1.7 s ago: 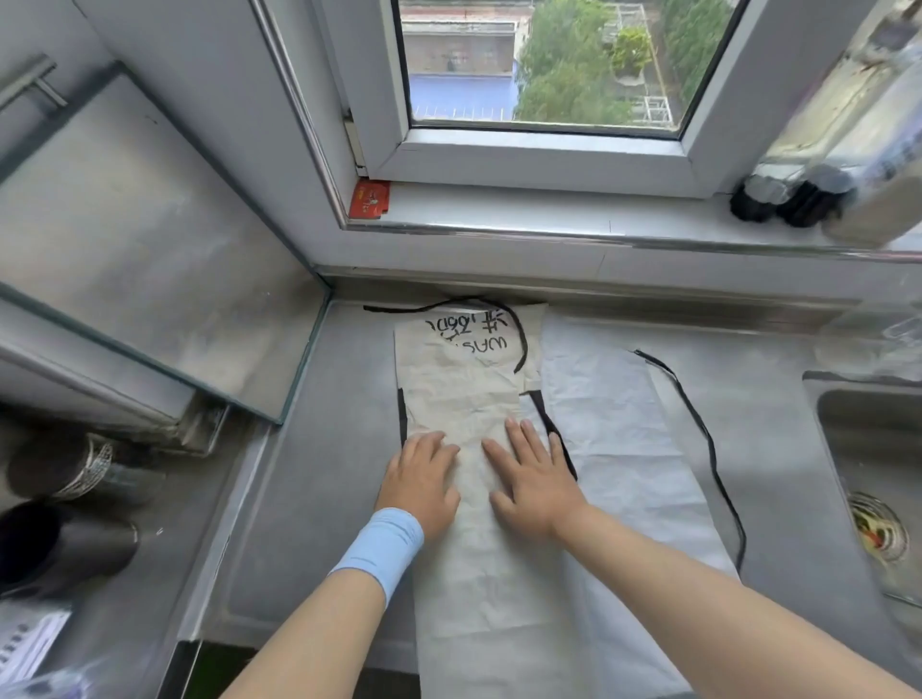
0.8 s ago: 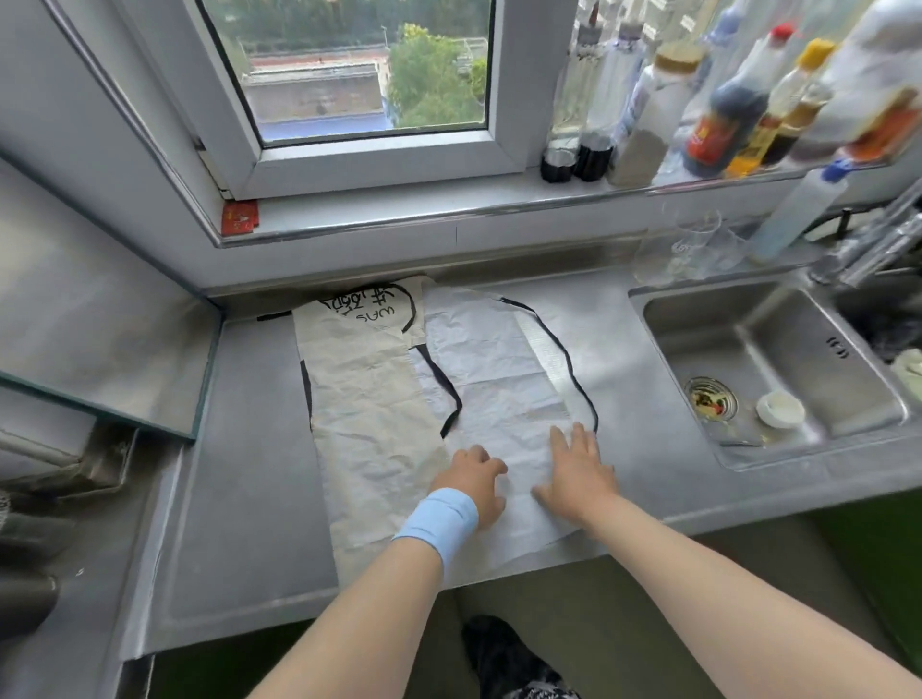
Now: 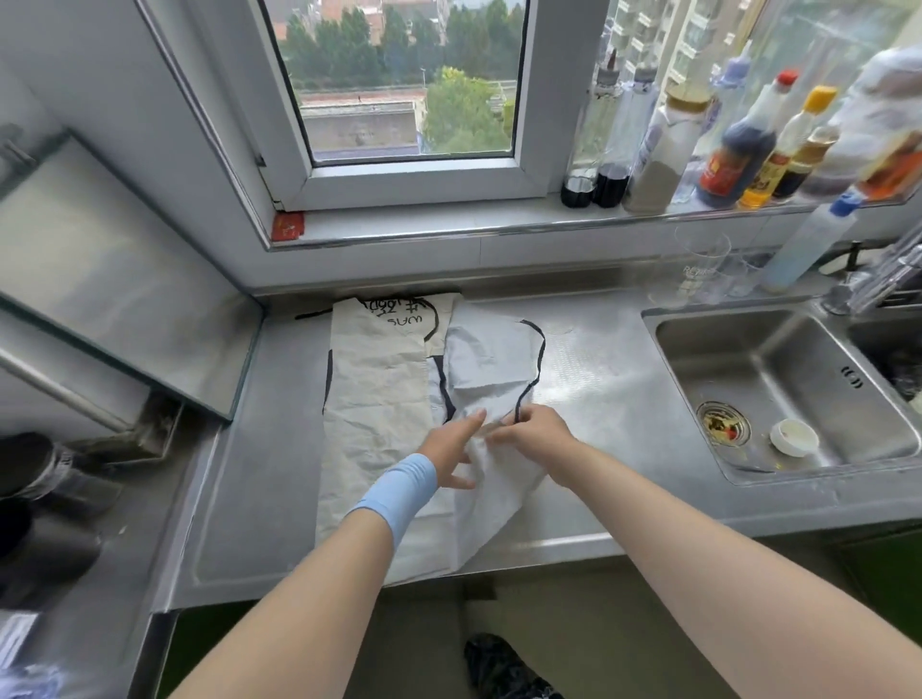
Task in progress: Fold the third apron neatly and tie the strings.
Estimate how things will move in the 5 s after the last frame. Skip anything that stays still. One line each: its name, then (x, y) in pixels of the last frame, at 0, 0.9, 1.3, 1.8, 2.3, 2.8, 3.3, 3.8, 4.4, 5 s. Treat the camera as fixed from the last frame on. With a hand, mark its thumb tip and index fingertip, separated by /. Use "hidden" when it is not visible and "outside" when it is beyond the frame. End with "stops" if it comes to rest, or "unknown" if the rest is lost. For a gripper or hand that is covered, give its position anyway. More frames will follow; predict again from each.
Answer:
beige apron with black strings: (425, 425) (389, 434) (429, 446) (426, 416) (418, 398) (418, 406) (418, 409) (421, 425) (412, 412) (410, 407)
left hand: (487, 411)/(483, 426) (343, 489)/(338, 459) (374, 423)/(378, 430) (404, 307)/(397, 302) (420, 292)/(413, 312) (415, 316)/(402, 321) (382, 373)/(376, 368) (282, 419)/(280, 427) (390, 347)/(372, 329) (371, 347)/(359, 349)
right hand: (487, 436)/(502, 431) (410, 484)/(394, 443) (452, 403)/(438, 405) (437, 307)/(438, 292) (430, 306)/(417, 287) (423, 321)/(423, 307) (416, 341)/(396, 313) (398, 377)/(385, 351) (407, 335)/(400, 309) (401, 332)/(395, 302)

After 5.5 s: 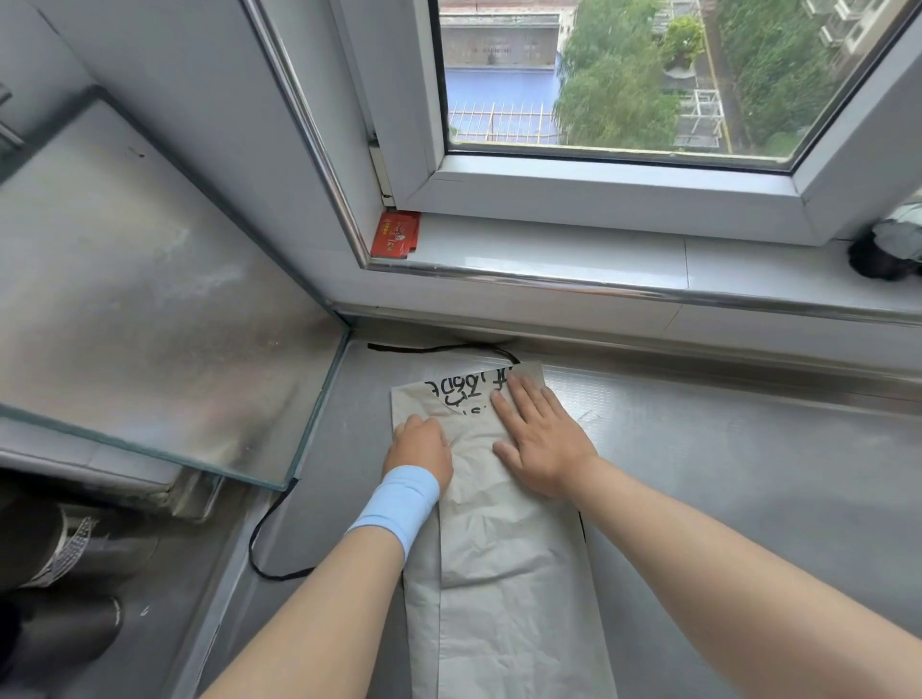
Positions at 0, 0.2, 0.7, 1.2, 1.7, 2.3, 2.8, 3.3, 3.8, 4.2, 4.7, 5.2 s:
beige apron with black strings: (500, 530) (501, 535) (496, 564) (495, 595) (497, 620) (494, 638) (490, 667) outside (520, 629) (523, 618) (509, 613) (505, 613)
left hand: (435, 443)/(440, 442) (454, 468)/(459, 434) (480, 506)/(464, 445) (462, 606)/(439, 627) outside outside outside outside/(482, 682) (456, 534)/(466, 523) (495, 537)/(503, 508) (496, 568)/(481, 502) (476, 578)/(446, 510)
right hand: (497, 436)/(496, 387) (499, 441)/(505, 393) (513, 510)/(512, 457) (494, 630)/(494, 554) outside/(524, 591) outside outside outside (568, 515)/(564, 514) (574, 492)/(567, 475) (537, 540)/(538, 471) (549, 575)/(523, 508)

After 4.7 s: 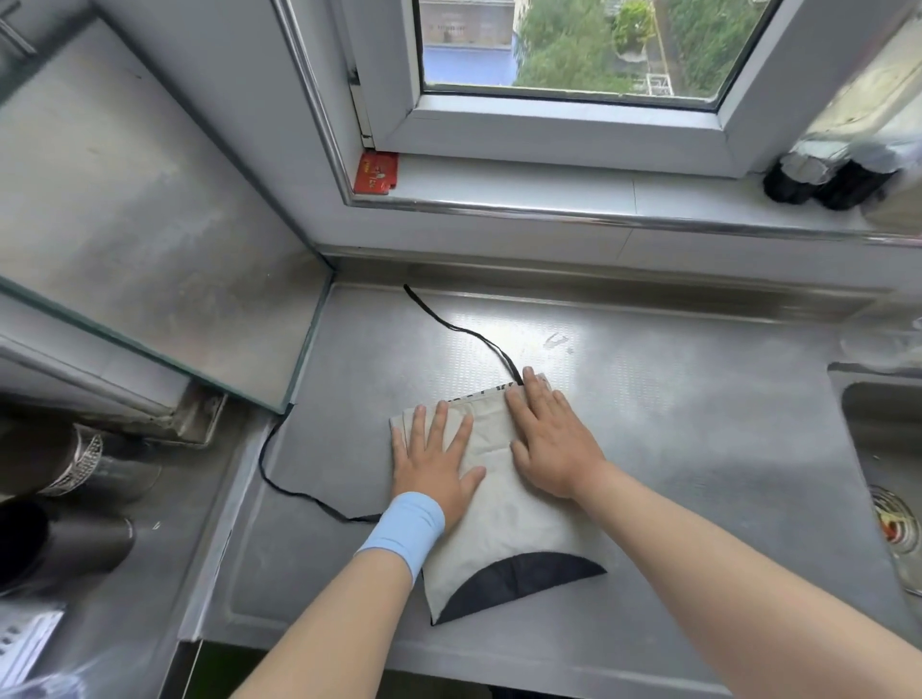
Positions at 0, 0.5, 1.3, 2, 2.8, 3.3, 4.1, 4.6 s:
beige apron with black strings: (494, 497) (491, 495) (490, 492) (490, 482) (503, 481) (509, 477) (502, 464) (504, 447)
left hand: (481, 462)/(466, 410) (464, 470)/(435, 418) (457, 566)/(481, 555) (480, 591)/(485, 564) (449, 457)/(443, 421) (496, 475)/(489, 434) (474, 532)/(464, 487) (455, 441)/(436, 427)
right hand: (515, 436)/(514, 382) (527, 460)/(503, 409) (548, 589)/(508, 514) (550, 563)/(529, 547) (557, 444)/(555, 440) (528, 475)/(526, 428) (553, 498)/(553, 483) (568, 437)/(564, 425)

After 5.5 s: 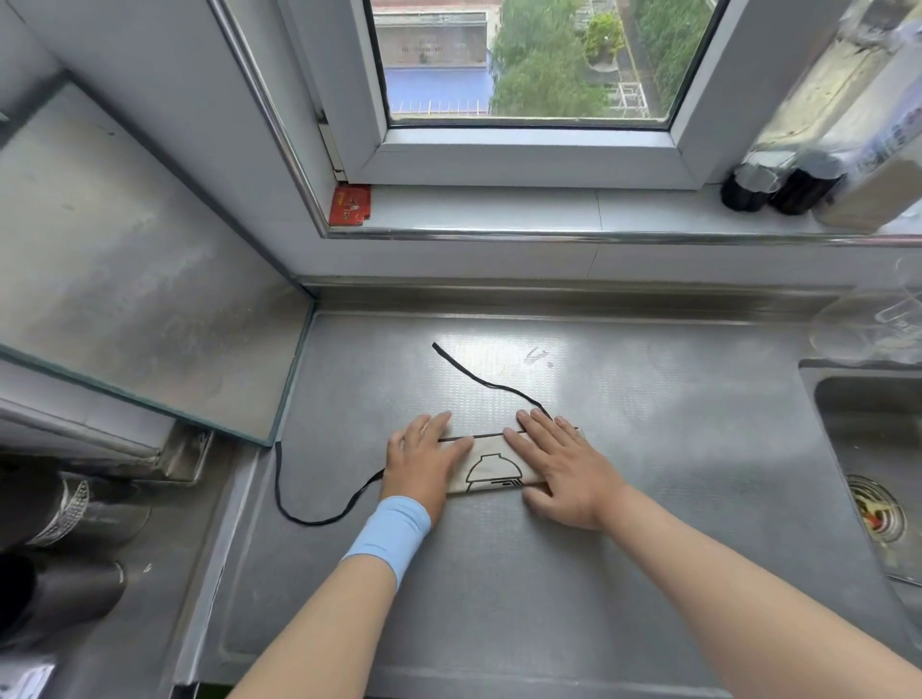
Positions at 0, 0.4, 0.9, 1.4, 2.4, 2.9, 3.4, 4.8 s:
beige apron with black strings: (490, 464) (498, 458) (493, 446) (505, 442) (496, 449) (475, 487) (470, 482) (479, 491)
left hand: (433, 466)/(469, 442) (478, 490)/(474, 464) (458, 434)/(456, 431) (488, 466)/(495, 418) (454, 447)/(473, 449) (458, 480)/(451, 491) (442, 502)/(437, 489) (427, 471)/(436, 450)
right hand: (525, 483)/(506, 428) (538, 472)/(538, 471) (528, 421)/(537, 420) (532, 421)/(536, 417) (539, 454)/(519, 444) (544, 440)/(510, 433) (542, 420)/(541, 420) (572, 453)/(561, 447)

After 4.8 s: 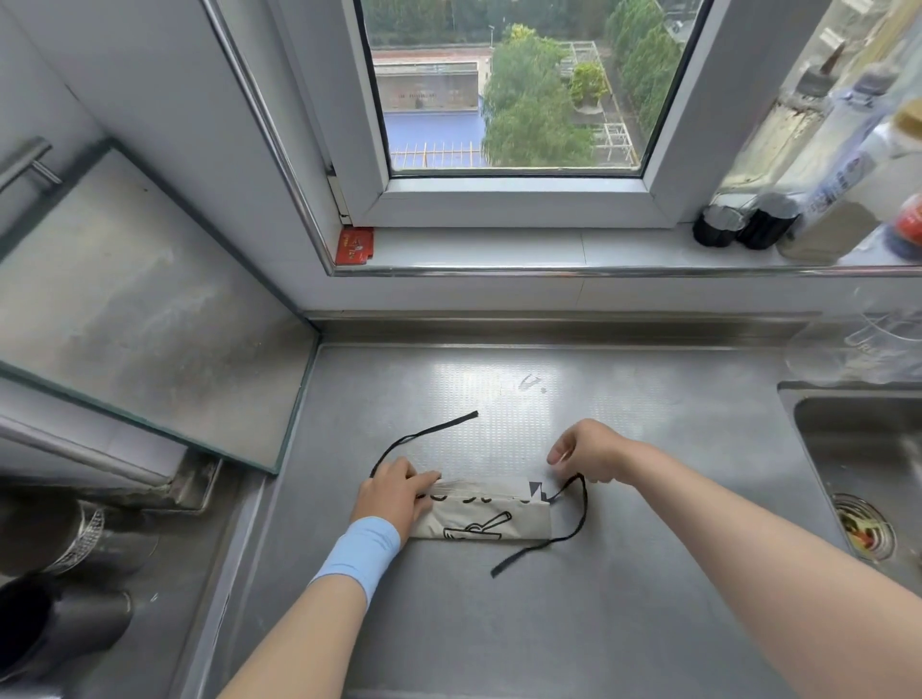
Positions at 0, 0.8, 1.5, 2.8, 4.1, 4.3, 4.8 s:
beige apron with black strings: (478, 513) (459, 495) (463, 499) (473, 489) (479, 469) stops
left hand: (428, 495)/(436, 474) (364, 507)/(364, 483) (434, 496)/(436, 480) (440, 499)/(443, 491) (450, 488)/(472, 472) (458, 488)/(467, 442) (445, 479)/(469, 457)
right hand: (566, 474)/(556, 468) (516, 522)/(482, 499) (496, 481)/(479, 450) (529, 473)/(497, 456) (490, 447)/(491, 428) (483, 461)/(479, 414) (523, 475)/(508, 465)

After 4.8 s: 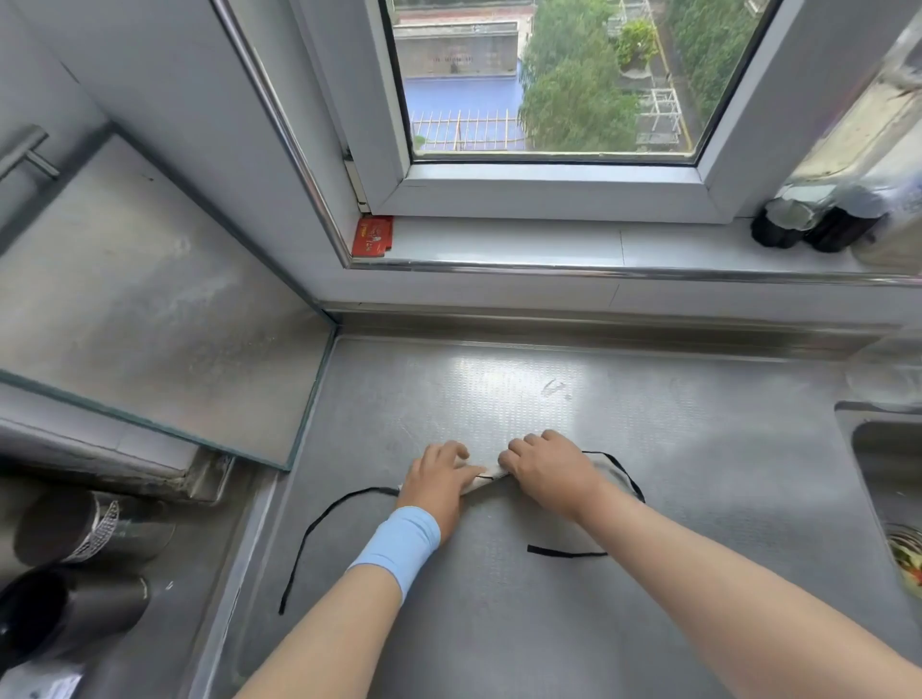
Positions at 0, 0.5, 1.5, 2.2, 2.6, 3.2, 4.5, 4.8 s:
beige apron with black strings: (490, 477) (435, 504) (334, 457) (248, 435) (209, 369) (233, 380) (244, 392) (316, 434)
left hand: (458, 488)/(484, 466) (418, 526)/(442, 510) (337, 484)/(343, 451) (304, 463)/(313, 424) (241, 372)/(315, 369) (279, 443)/(258, 369) (184, 319)/(273, 379) (275, 368)/(325, 417)
right hand: (540, 487)/(525, 477) (476, 488)/(468, 467) (363, 408)/(348, 410) (176, 384)/(233, 397) (285, 370)/(231, 418) (349, 385)/(354, 415) (321, 449)/(325, 485) (376, 419)/(377, 454)

